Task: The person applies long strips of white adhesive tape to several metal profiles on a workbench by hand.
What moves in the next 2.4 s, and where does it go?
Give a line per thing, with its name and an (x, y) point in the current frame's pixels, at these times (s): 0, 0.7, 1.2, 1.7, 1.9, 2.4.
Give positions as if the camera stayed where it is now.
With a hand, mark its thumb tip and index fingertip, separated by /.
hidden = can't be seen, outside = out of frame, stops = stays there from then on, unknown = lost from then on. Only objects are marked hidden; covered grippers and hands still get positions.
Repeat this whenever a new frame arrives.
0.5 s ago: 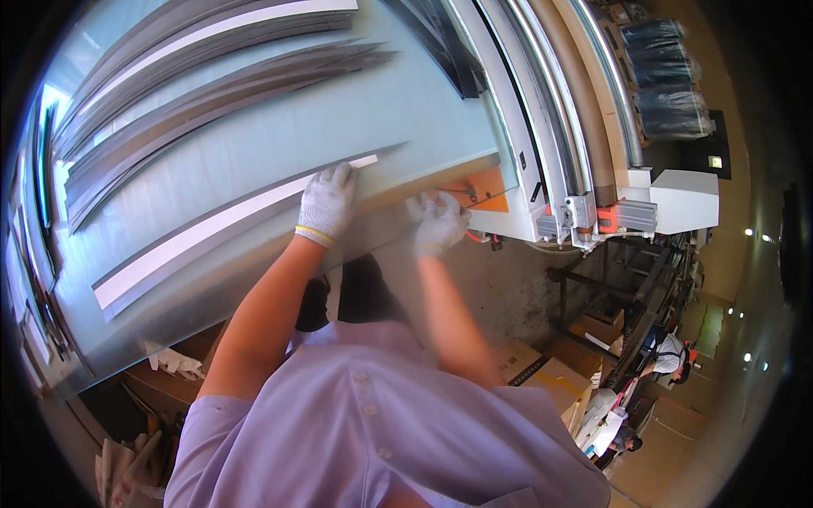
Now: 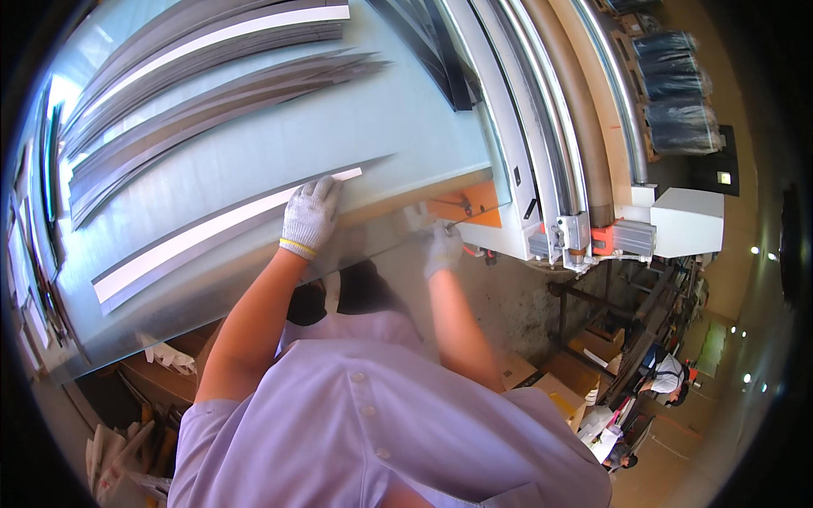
small thin metal blade: (447, 202) (454, 203) (424, 165) (419, 164) (403, 161) (383, 173)
left hand: (331, 204)/(336, 182) (331, 205)/(338, 178) (328, 196)/(332, 171) (326, 194)/(329, 169) (325, 192)/(328, 168) (382, 182)/(381, 182)
right hand: (429, 220)/(439, 218) (463, 223)/(468, 216) (422, 169)/(420, 167) (416, 162)/(419, 164) (396, 164)/(397, 161) (390, 181)/(389, 167)

